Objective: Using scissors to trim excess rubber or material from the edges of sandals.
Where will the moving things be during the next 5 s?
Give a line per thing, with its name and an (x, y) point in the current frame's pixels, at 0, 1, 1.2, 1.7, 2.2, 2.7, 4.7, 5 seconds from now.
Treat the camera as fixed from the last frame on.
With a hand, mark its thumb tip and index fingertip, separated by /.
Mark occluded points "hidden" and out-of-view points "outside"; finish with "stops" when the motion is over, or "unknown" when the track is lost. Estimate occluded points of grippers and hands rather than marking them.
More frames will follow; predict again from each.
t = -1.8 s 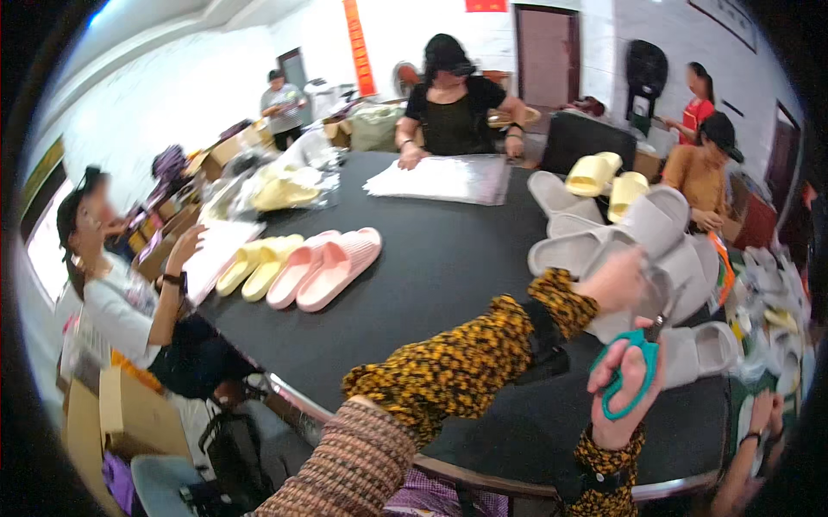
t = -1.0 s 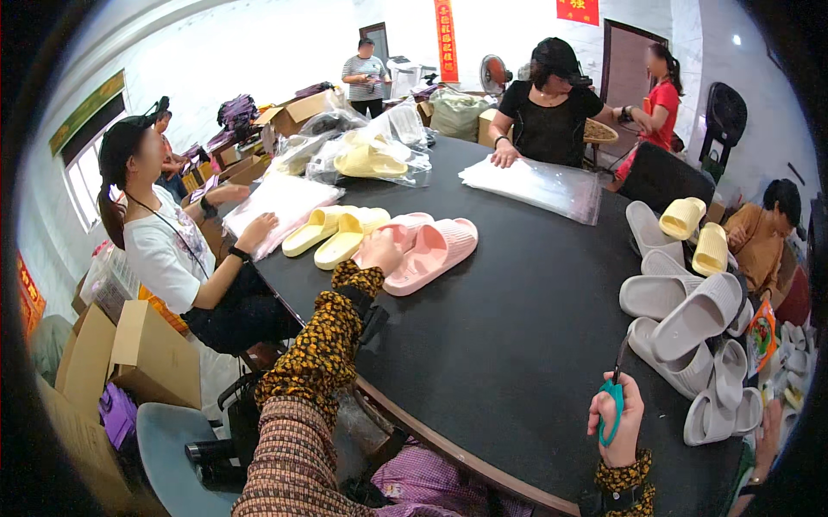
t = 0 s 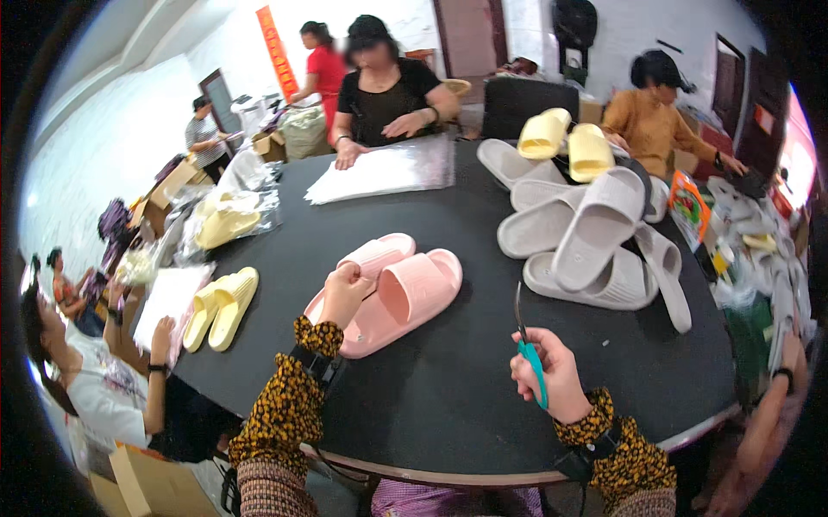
teal-handled scissors: (528, 349) (532, 345) (529, 347) (523, 360) (506, 366) (506, 362) (562, 335) (559, 332)
pair of pink sandals: (386, 292) (465, 327) (457, 329) (412, 284) (433, 283) (449, 284) (442, 305) (426, 306)
left hand: (367, 278)/(363, 279) (465, 326)/(480, 311) (476, 333)/(482, 314) (435, 303)/(424, 276) (423, 306)/(407, 268) (440, 323)/(428, 279) (474, 341)/(472, 317) (470, 329)/(460, 295)
right hand: (512, 363)/(516, 338) (517, 357)/(521, 336) (516, 359)/(520, 336) (507, 371)/(513, 347) (496, 381)/(509, 348) (497, 379)/(509, 348) (544, 344)/(552, 319) (548, 347)/(553, 318)

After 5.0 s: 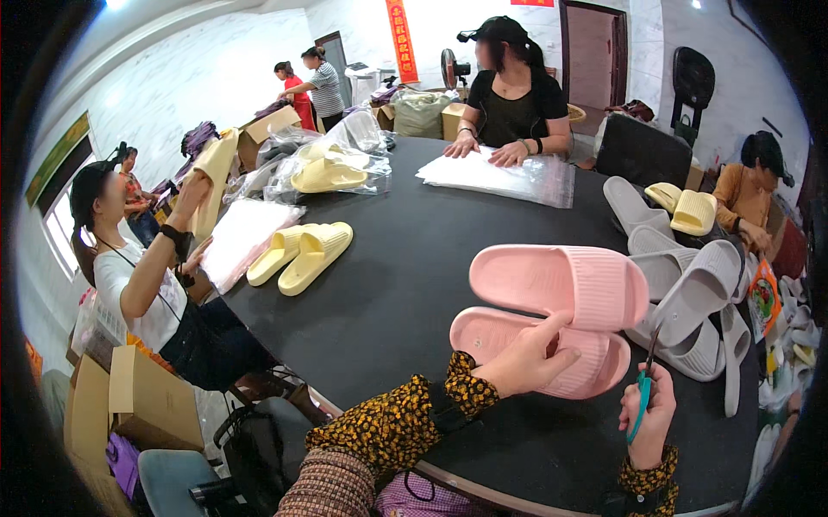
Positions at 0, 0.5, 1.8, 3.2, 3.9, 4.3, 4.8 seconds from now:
teal-handled scissors: (644, 380) (638, 383) (606, 394) (609, 399) (650, 374) (638, 382) (669, 372)
pair of pink sandals: (550, 318) (530, 333) (545, 335) (533, 332) (577, 375) (583, 380) (624, 400)
left hand: (573, 353)/(573, 317) (560, 331)/(554, 299) (517, 296)/(523, 289) (502, 303)/(495, 289) (532, 349)/(528, 332) (524, 364)/(525, 344) (564, 407)/(560, 385)
right hand: (631, 392)/(643, 365) (624, 396)/(634, 369) (594, 404)/(595, 387) (597, 408)/(600, 388) (635, 380)/(644, 358) (623, 386)/(641, 359) (659, 377)/(673, 353)

